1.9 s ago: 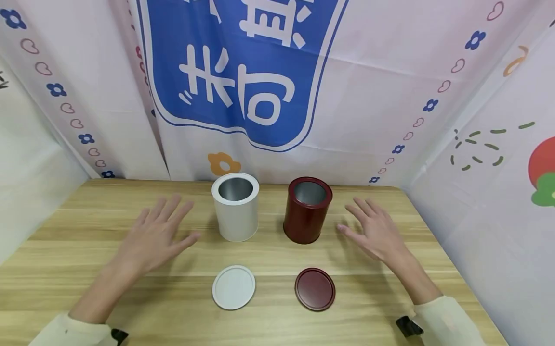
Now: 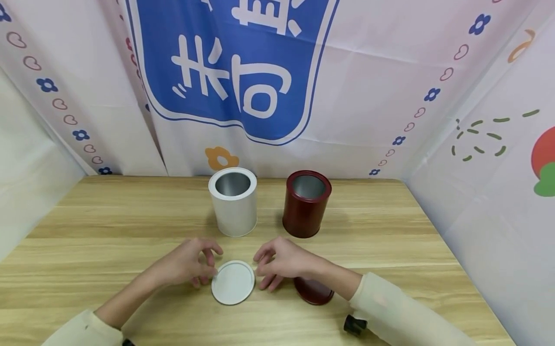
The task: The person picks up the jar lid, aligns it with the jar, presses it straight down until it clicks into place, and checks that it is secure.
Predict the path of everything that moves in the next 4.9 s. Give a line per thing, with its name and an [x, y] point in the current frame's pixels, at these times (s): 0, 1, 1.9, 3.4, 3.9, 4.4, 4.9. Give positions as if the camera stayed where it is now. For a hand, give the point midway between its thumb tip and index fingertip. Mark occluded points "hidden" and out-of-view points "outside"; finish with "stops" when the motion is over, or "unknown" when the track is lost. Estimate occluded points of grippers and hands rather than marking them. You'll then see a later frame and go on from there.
white round jar lid: [233, 283] [232, 281] [232, 264] [234, 220] [235, 208] [233, 196] [232, 186]
left hand: [214, 265] [215, 265] [216, 251] [216, 209] [214, 197] [214, 186] [213, 178]
right hand: [247, 267] [244, 265] [248, 247] [243, 209] [243, 198] [240, 187] [238, 177]

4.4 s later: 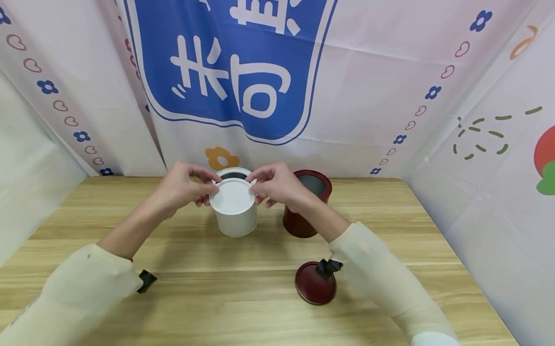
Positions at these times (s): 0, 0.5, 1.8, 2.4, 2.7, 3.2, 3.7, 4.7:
white round jar lid: [232, 196] [232, 187] stops
left hand: [213, 186] [212, 179] [214, 177] [217, 181] [217, 184] [219, 182] [231, 185] [279, 248]
right hand: [240, 187] [238, 177] [238, 175] [234, 179] [233, 183] [234, 180] [247, 180] [297, 235]

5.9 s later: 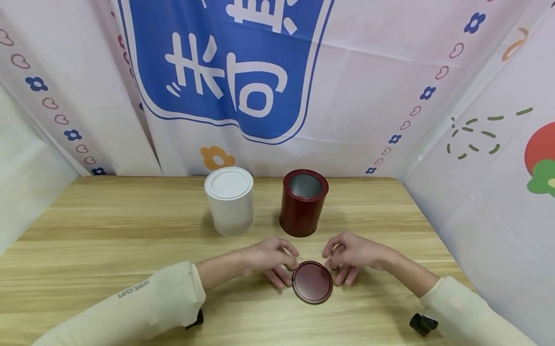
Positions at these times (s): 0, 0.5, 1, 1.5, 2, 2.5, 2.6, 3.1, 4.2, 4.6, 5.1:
dark red round jar lid: [312, 282] [313, 282] [313, 282] [313, 273] [312, 258] [311, 243] [311, 240] [312, 230] [309, 189] [307, 182] [307, 184]
left hand: [290, 259] [291, 258] [290, 258] [287, 248] [282, 238] [284, 229] [288, 226] [292, 219] [289, 179] stops
right hand: [320, 261] [318, 262] [317, 261] [318, 255] [318, 244] [315, 231] [316, 227] [317, 217] [313, 180] [311, 175] [309, 177]

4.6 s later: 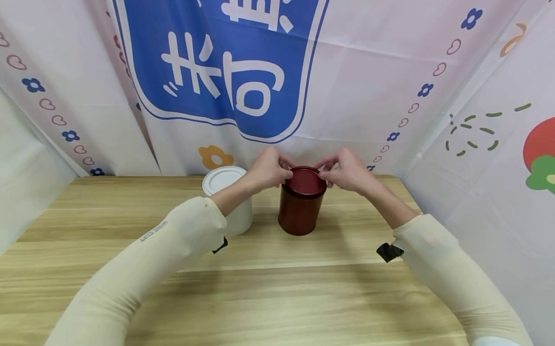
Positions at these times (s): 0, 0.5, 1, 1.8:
left hand: [286, 172] [285, 175] [285, 175] [294, 183]
right hand: [309, 173] [307, 176] [307, 176] [303, 183]

